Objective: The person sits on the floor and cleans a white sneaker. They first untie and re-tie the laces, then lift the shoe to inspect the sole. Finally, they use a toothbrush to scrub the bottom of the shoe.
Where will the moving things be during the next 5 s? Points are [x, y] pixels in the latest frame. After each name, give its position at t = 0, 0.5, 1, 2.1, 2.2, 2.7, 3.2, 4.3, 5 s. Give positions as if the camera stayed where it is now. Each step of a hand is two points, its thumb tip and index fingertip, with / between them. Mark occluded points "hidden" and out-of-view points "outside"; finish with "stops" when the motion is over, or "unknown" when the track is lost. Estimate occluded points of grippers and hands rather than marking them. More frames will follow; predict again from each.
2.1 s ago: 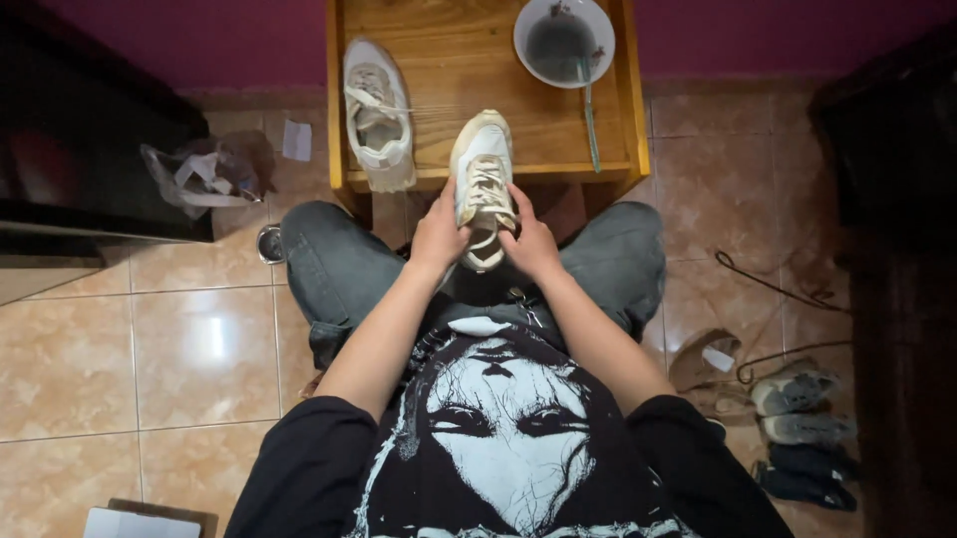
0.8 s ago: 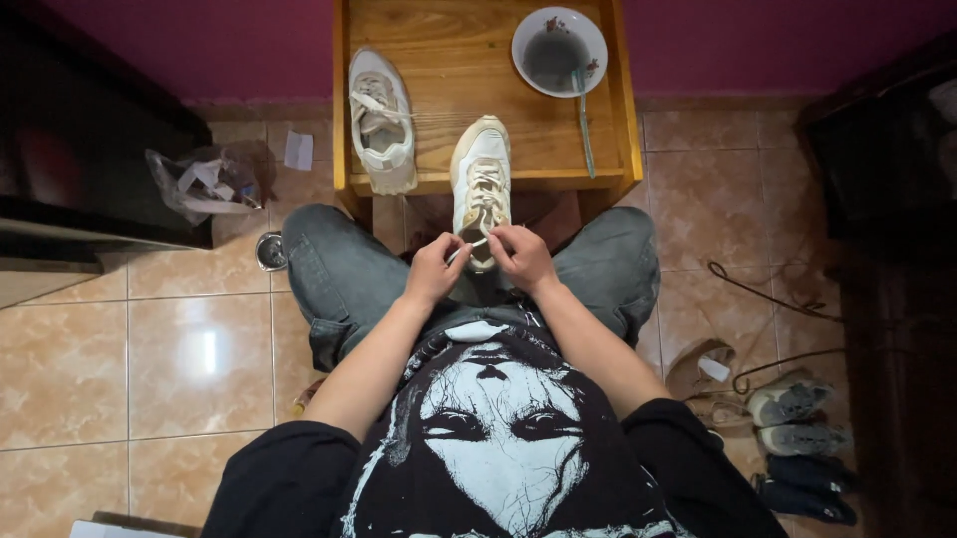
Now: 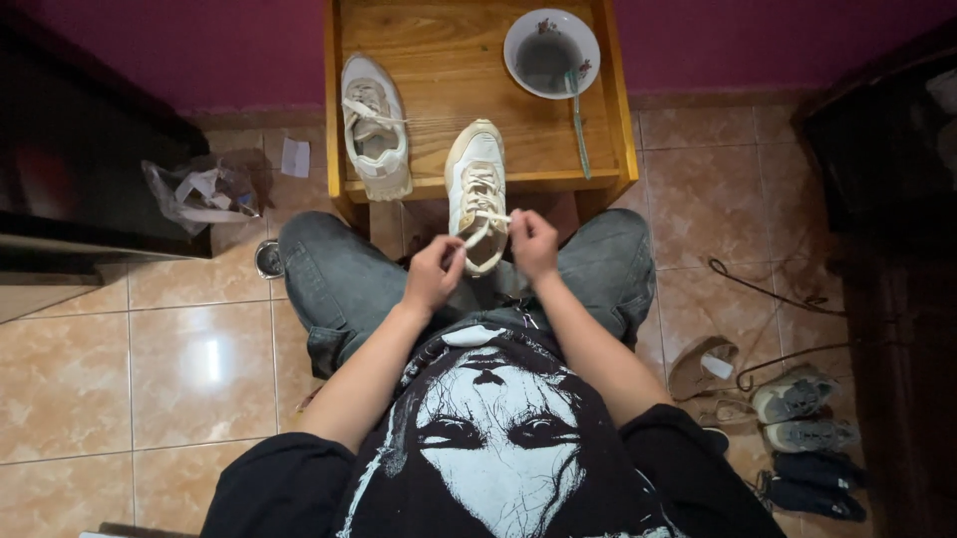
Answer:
left hand: [463, 251]/[463, 243] [369, 183]/[375, 175] [484, 239]/[486, 230] [487, 228]/[490, 221] [486, 228]/[489, 221] [488, 229]/[490, 224] [487, 233]/[483, 232] [426, 316]/[408, 299] [428, 270]/[423, 263]
right hand: [509, 214]/[507, 228] [581, 197]/[572, 214] [540, 186]/[530, 184] [501, 218]/[506, 205] [499, 219]/[502, 206] [494, 224]/[493, 210] [498, 233]/[504, 217] stops

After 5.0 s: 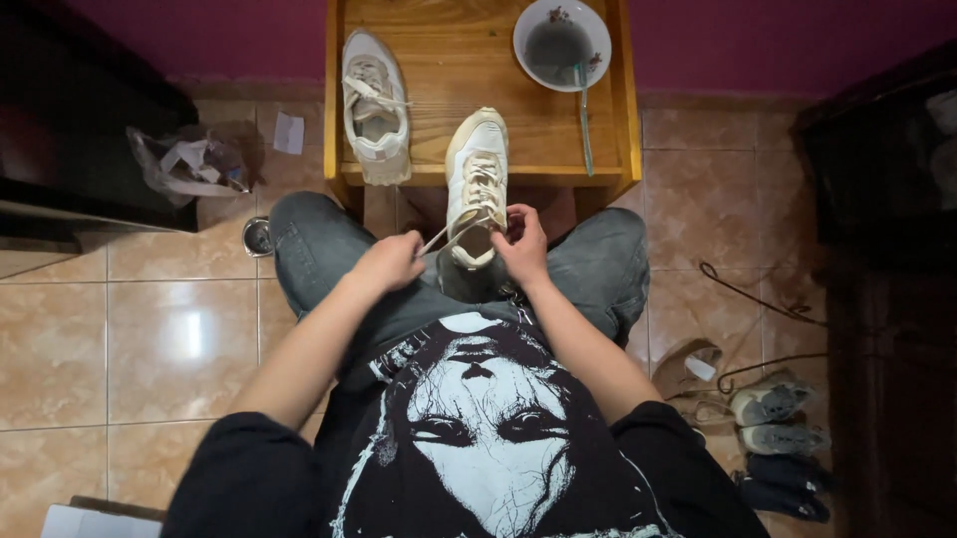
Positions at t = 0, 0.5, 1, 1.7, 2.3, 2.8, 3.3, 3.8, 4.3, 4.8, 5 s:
left hand: [423, 261]/[419, 253] [313, 252]/[311, 261] [467, 284]/[449, 278] [420, 227]/[428, 221] [464, 214]/[460, 203] [473, 213]/[467, 209] [473, 222]/[465, 214] [466, 229]/[459, 209] [465, 227]/[456, 195] [460, 235]/[441, 203] [457, 230]/[447, 198]
right hand: [493, 230]/[510, 209] [497, 229]/[510, 208] [475, 236]/[482, 207] [481, 179]/[485, 168] [504, 208]/[498, 201] [486, 230]/[484, 215] [477, 224]/[480, 215] [477, 230]/[484, 229] [549, 317]/[552, 311] [504, 218]/[512, 201] [485, 225]/[504, 196]

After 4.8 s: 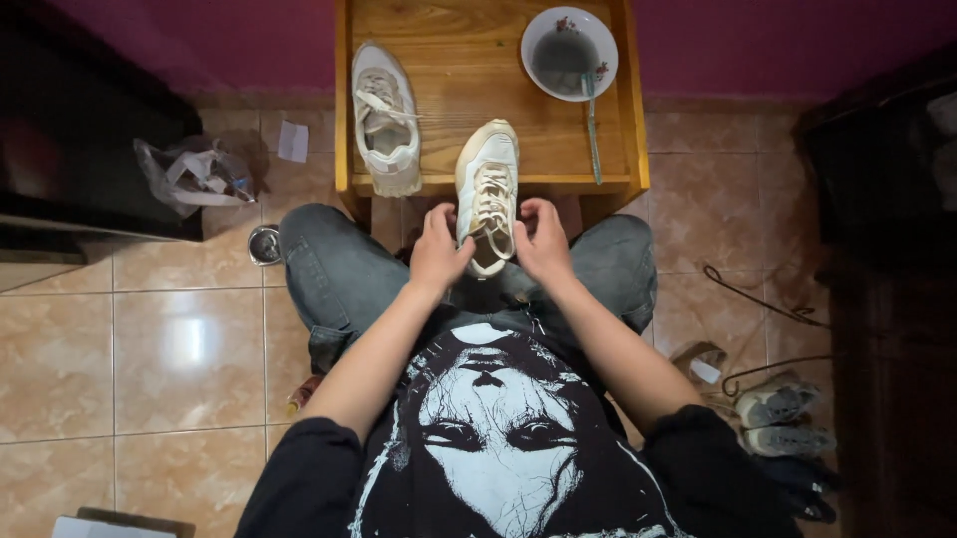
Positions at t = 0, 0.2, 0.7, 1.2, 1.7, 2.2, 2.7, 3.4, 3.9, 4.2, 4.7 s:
left hand: [471, 242]/[451, 211] [468, 238]/[457, 206] [474, 251]/[455, 232] [480, 259]/[475, 252] [494, 213]/[485, 197] [487, 222]/[483, 218] [487, 237]/[479, 235] [425, 228]/[412, 235] [465, 237]/[460, 222] [480, 230]/[470, 235] [494, 204]/[492, 200]
right hand: [515, 225]/[523, 209] [497, 232]/[514, 203] [486, 253]/[495, 238] [496, 236]/[500, 233] [505, 220]/[517, 205] [493, 234]/[492, 229] [491, 229]/[493, 223] [525, 229]/[525, 219] [529, 230]/[530, 232] [529, 207]/[526, 217] [515, 198]/[508, 203]

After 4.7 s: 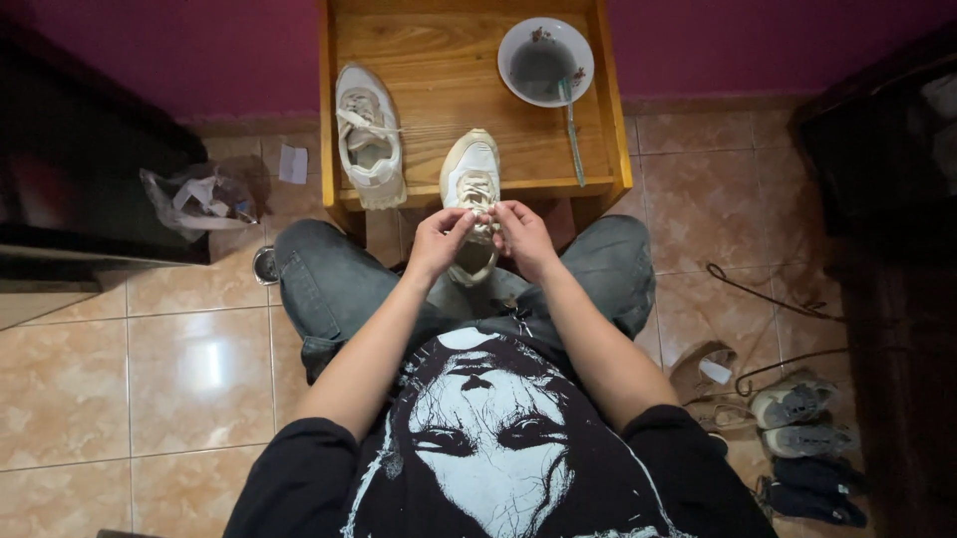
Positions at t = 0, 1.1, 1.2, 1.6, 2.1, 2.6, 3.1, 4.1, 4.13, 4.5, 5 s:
left hand: [476, 212]/[474, 208] [479, 231]/[470, 217] [477, 227]/[467, 218] [478, 228]/[468, 223] [483, 227]/[475, 226] [462, 224]/[455, 228] [437, 218]/[438, 227] [460, 249]/[443, 230] [460, 248]/[443, 230] [460, 245]/[444, 230] [452, 250]/[442, 235]
right hand: [497, 205]/[491, 210] [484, 231]/[478, 216] [479, 229]/[478, 216] [486, 218]/[490, 207] [479, 241]/[477, 230] [471, 240]/[468, 225] [512, 219]/[515, 214] [488, 244]/[489, 240] [489, 243]/[490, 240] [498, 246]/[498, 241] [490, 267]/[498, 247]

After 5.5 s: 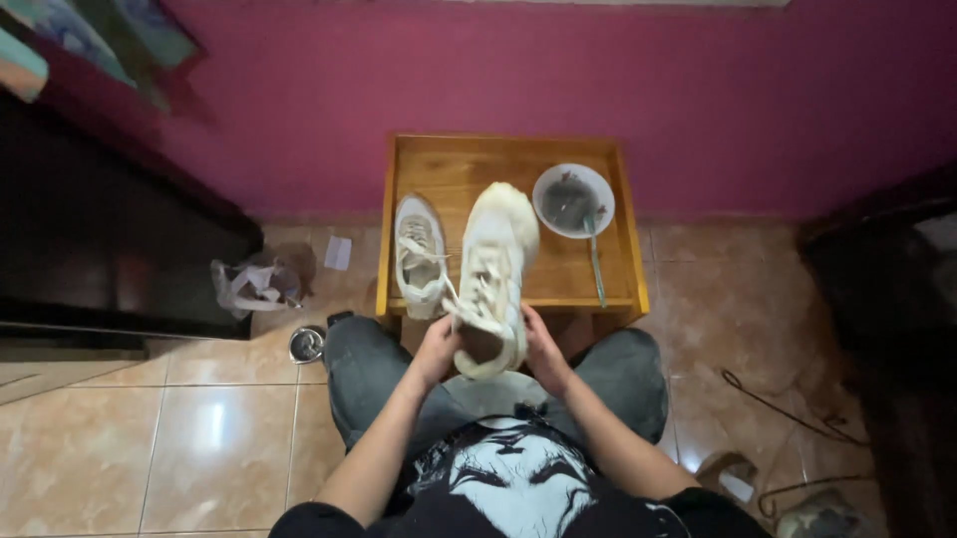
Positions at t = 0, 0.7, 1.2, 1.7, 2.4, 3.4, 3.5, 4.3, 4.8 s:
white and cream sneaker: [493, 279] [466, 248] [426, 299] [457, 369] [464, 329] [475, 330] [476, 334] [483, 335] [488, 342]
left hand: [467, 337]/[475, 323] [408, 314]/[416, 281] [346, 344]/[299, 287] [305, 419]/[324, 309] [402, 376]/[338, 326] [420, 347]/[322, 314] [428, 351]/[326, 318] [382, 362]/[338, 321] [400, 368]/[351, 325]
right hand: [532, 318]/[517, 300] [453, 308]/[482, 257] [518, 314]/[510, 282] [589, 390]/[530, 351] [590, 367]/[568, 312] [610, 369]/[568, 317] [605, 376]/[557, 322] [603, 371]/[586, 313] [609, 378]/[573, 314]

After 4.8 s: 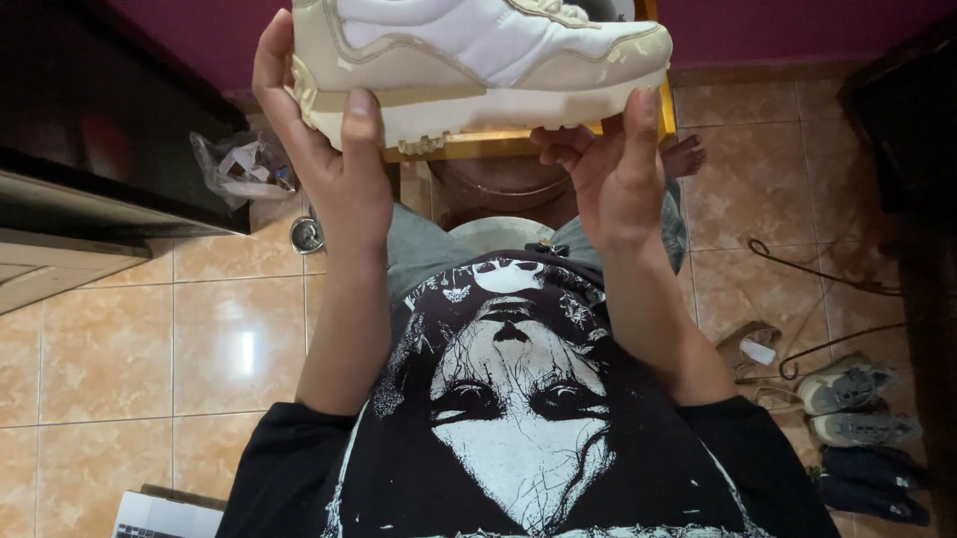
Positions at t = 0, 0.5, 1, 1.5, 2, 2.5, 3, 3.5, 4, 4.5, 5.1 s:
white and cream sneaker: [476, 60] [478, 64] [489, 74] [502, 75] [554, 88] [559, 93] [450, 67] [482, 53] [489, 69] stops
left hand: [355, 93]/[274, 22] [373, 107]/[274, 34] [417, 135]/[301, 45] [485, 175]/[355, 78] [550, 182]/[510, 152] [553, 186]/[510, 151] [380, 98]/[284, 34] [346, 97]/[248, 7] [333, 105]/[246, 12] [336, 101]/[246, 10] [340, 101]/[253, 10]
right hand: [646, 100]/[594, 58] [656, 101]/[595, 63] [669, 103]/[613, 69] [649, 99]/[586, 56] [609, 108]/[526, 97] [600, 120]/[516, 123] [616, 101]/[530, 121] [646, 89]/[650, 67] [658, 90]/[703, 34] stops

